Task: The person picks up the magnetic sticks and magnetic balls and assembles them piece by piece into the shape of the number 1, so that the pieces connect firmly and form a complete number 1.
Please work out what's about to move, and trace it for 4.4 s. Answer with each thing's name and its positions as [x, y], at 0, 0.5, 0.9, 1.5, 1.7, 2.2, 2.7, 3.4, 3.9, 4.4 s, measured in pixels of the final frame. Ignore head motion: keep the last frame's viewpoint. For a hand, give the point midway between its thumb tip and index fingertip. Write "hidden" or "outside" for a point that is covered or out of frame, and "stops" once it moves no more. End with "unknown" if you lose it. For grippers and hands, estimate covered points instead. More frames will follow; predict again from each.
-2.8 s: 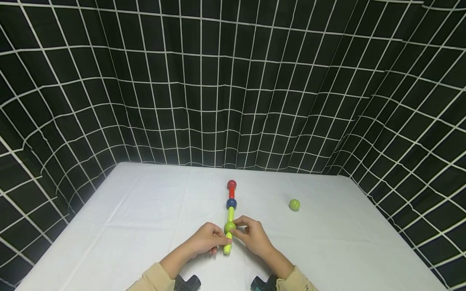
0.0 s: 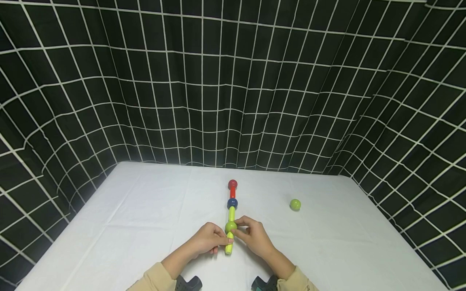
right hand: [236, 228] [236, 228] [236, 228] [245, 221] [251, 216] [266, 207] [277, 202] [288, 197] [295, 197] [298, 199]

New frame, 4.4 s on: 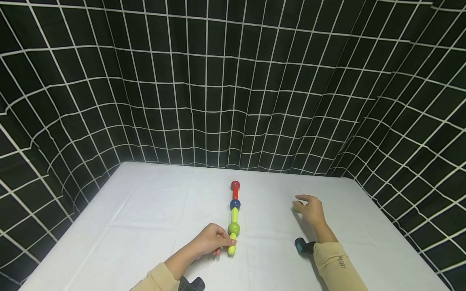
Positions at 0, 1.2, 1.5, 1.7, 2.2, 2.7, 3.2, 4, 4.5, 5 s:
green magnetic ball: [298, 205] [304, 210] [304, 210] [304, 211] [299, 213] [294, 216] [290, 218] [269, 228] [257, 235] [250, 241]
right hand: [301, 200] [309, 209] [309, 209] [309, 209] [304, 211] [299, 214] [294, 216] [273, 226] [260, 234] [252, 241]

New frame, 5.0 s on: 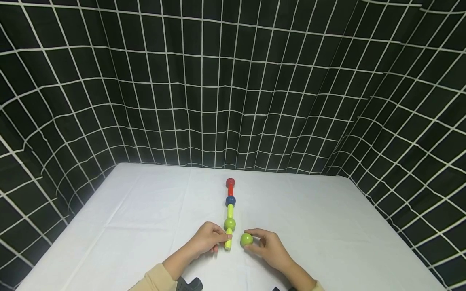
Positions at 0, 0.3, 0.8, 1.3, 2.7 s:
green magnetic ball: [247, 240] [244, 243] [239, 251] [234, 254] [228, 254]
right hand: [249, 240] [246, 245] [240, 252] [237, 255] [229, 255]

